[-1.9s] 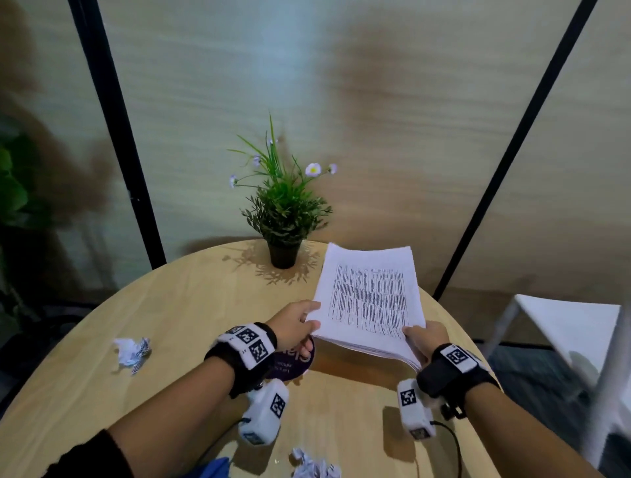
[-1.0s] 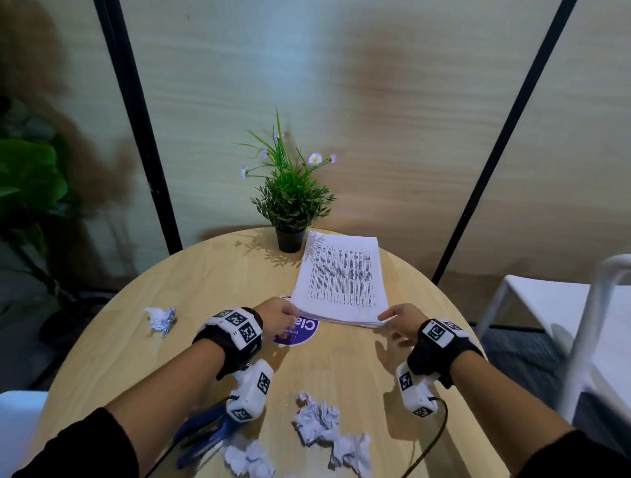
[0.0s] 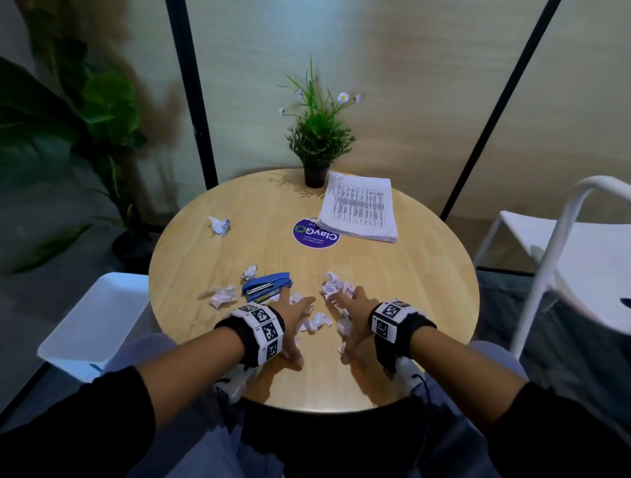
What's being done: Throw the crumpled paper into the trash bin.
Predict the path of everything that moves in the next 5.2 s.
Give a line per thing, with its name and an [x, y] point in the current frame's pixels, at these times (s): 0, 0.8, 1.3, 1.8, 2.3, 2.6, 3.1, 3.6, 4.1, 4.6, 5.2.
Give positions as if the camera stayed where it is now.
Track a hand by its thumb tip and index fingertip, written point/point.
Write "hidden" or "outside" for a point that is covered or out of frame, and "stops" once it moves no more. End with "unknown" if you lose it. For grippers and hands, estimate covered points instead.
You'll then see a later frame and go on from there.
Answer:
bunch of crumpled papers: [310, 318] [317, 317] [296, 288] [199, 244] [112, 294] [99, 320] [97, 327] [98, 325] hidden hidden hidden
bunch of crumpled papers: [337, 294] [338, 288] [324, 289] [316, 277] [205, 246] [141, 260] [122, 281] [137, 299] hidden hidden hidden
left hand: [301, 367]/[313, 298] [319, 335]/[315, 320] [295, 297]/[294, 296] [203, 254]/[200, 250] [110, 299]/[110, 299] [92, 321]/[95, 315] [76, 324]/[99, 308] [88, 315]/[87, 304] [89, 310]/[92, 297] [152, 261]/[163, 256] [228, 304]/[228, 271]
right hand: [342, 364]/[329, 301] [358, 296]/[352, 289] [321, 293]/[317, 273] [306, 282]/[307, 273] [195, 257]/[187, 243] [128, 270]/[119, 253] [106, 296]/[94, 285] [108, 288]/[103, 271] [134, 273]/[120, 268] [231, 248]/[219, 246] [347, 290]/[341, 272]

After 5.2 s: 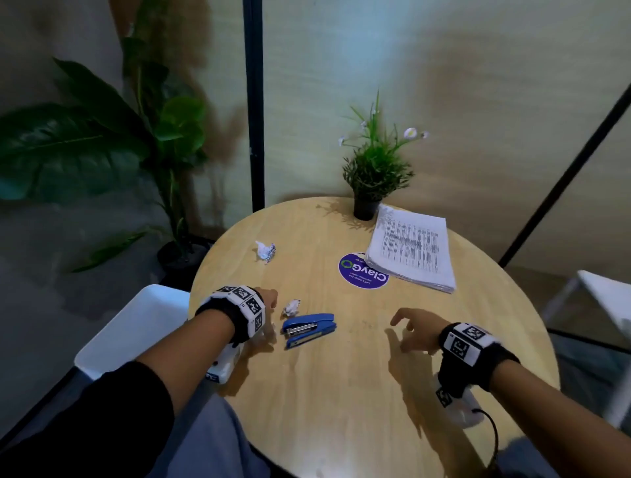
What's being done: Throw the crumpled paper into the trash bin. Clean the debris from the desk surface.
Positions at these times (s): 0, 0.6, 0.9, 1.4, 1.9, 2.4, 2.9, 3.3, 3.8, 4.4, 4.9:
blue stapler: [309, 329] [309, 329] [309, 329] [309, 329] [309, 329] [309, 329] [309, 329] [309, 329] [294, 328] [418, 312] [505, 326]
crumpled printed paper ball: [264, 251] [264, 251] [264, 251] [271, 249] [241, 261] [116, 307] [135, 331] hidden hidden hidden hidden
small crumpled paper ball: [291, 309] [291, 309] [285, 302] [313, 291] [280, 279] [161, 288] hidden hidden hidden hidden hidden
left hand: [266, 341]/[268, 302] [284, 294]/[286, 286] [262, 260]/[266, 258] [274, 260]/[273, 232] [242, 267]/[238, 270] [125, 316]/[119, 312] [135, 313]/[130, 328] [142, 322]/[135, 312] [182, 286]/[191, 285] [268, 283]/[267, 278] [291, 298]/[266, 275]
right hand: [400, 347]/[392, 323] [340, 307]/[334, 295] [281, 301]/[275, 292] [303, 290]/[309, 297] [277, 279]/[276, 277] [157, 291]/[159, 277] [169, 289]/[162, 293] [219, 293]/[215, 296] [296, 345]/[288, 316] [414, 318]/[427, 305] [494, 333]/[519, 334]

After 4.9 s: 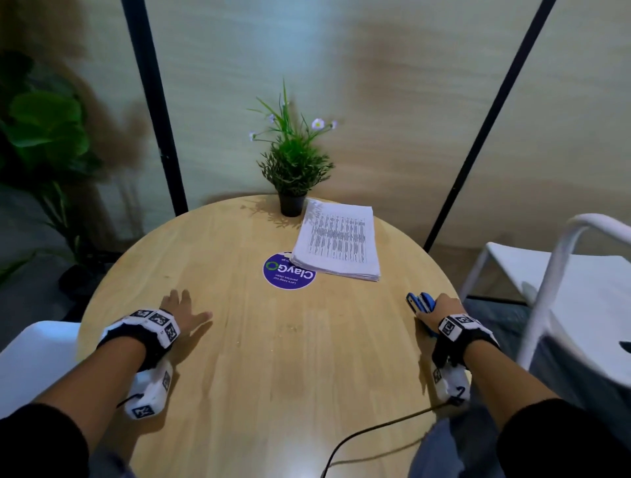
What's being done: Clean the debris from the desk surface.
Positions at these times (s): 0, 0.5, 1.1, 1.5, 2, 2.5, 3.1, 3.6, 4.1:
left hand: [209, 312]/[179, 291] [261, 340]/[238, 305] [304, 364]/[290, 317] [286, 333]/[257, 297] [298, 372]/[286, 324] [274, 359]/[260, 315] [272, 343]/[255, 317] [255, 339]/[236, 310] [244, 377]/[201, 336]
right hand: [415, 314]/[437, 311] [364, 303]/[378, 284] [308, 342]/[308, 314] [345, 298]/[360, 283] [298, 340]/[306, 303] [320, 301]/[326, 283] [294, 339]/[292, 314] [343, 327]/[338, 310] [320, 376]/[318, 327]

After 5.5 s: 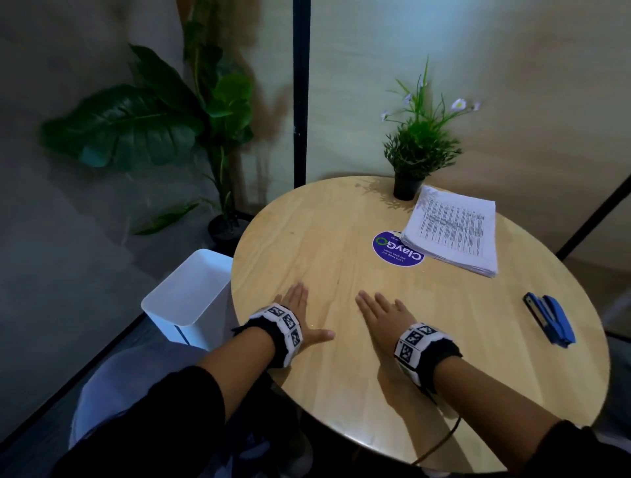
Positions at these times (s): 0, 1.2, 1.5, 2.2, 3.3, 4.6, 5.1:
pile of tiny staple debris: [396, 304] [396, 304] [396, 304] [396, 304] [396, 304] [396, 304] [346, 325]
left hand: [334, 336]/[304, 287] [369, 360]/[351, 307] [321, 310]/[323, 326] [310, 267]/[309, 274] [352, 317]/[332, 276] [298, 332]/[270, 288] [368, 364]/[342, 308]
right hand: [375, 336]/[359, 295] [366, 349]/[360, 311] [416, 341]/[406, 355] [390, 287]/[383, 288] [416, 290]/[408, 275] [440, 350]/[429, 314] [357, 342]/[352, 306]

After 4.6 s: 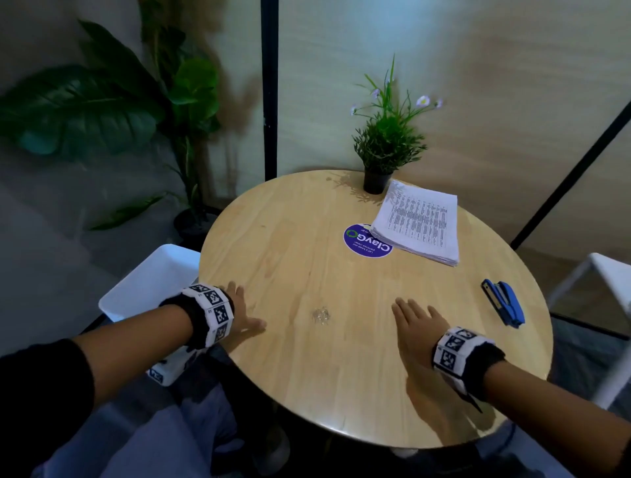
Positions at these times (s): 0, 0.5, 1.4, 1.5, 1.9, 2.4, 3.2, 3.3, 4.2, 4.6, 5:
pile of tiny staple debris: [321, 316] [317, 316] [317, 309] [317, 308] [313, 308] [315, 308] [352, 295] [353, 295] [352, 297] [318, 276] [223, 245]
left hand: [269, 325]/[240, 282] [339, 353]/[313, 299] [311, 305]/[312, 308] [304, 307]/[304, 296] [305, 316]/[306, 293] [309, 313]/[309, 300] [334, 320]/[330, 307] [332, 317]/[330, 307] [319, 309]/[323, 312] [292, 272]/[293, 273] [185, 241]/[186, 243]
right hand: [407, 336]/[397, 302] [329, 333]/[324, 298] [327, 310]/[324, 309] [328, 313]/[326, 300] [312, 313]/[313, 303] [327, 304]/[325, 310] [351, 294]/[352, 298] [351, 295]/[352, 298] [351, 296]/[352, 300] [318, 276]/[318, 280] [223, 241]/[221, 246]

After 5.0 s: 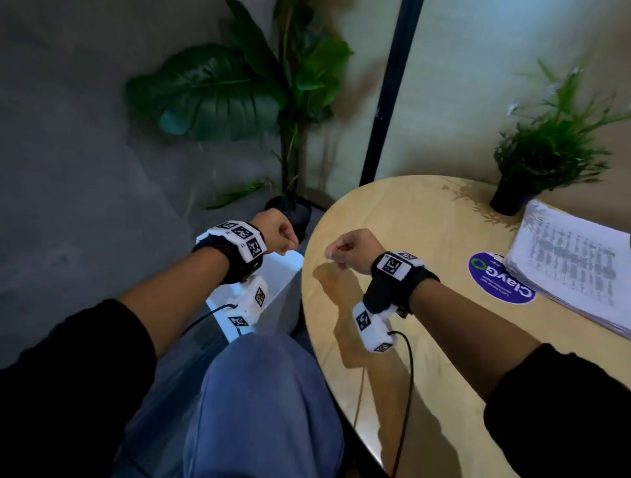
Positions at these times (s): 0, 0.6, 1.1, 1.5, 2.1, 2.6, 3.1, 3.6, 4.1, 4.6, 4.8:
pile of tiny staple debris: [328, 255] [264, 236] hidden hidden hidden hidden hidden hidden hidden hidden hidden
left hand: [291, 244]/[291, 246] [240, 251]/[242, 251] [244, 261]/[246, 260] [235, 262]/[239, 259] [269, 242]/[284, 226] [378, 314]/[376, 271] [430, 401]/[410, 328] [439, 404]/[417, 337] [418, 366]/[404, 345] [402, 352]/[402, 348] [406, 356]/[405, 352]
right hand: [329, 251]/[327, 256] [265, 243]/[262, 240] [269, 242]/[267, 240] [294, 244]/[289, 242] [376, 273]/[367, 265] [456, 351]/[439, 331] [466, 390]/[449, 346] [442, 396]/[441, 342] [439, 360]/[431, 338] [426, 368]/[428, 358] [426, 365]/[428, 360]

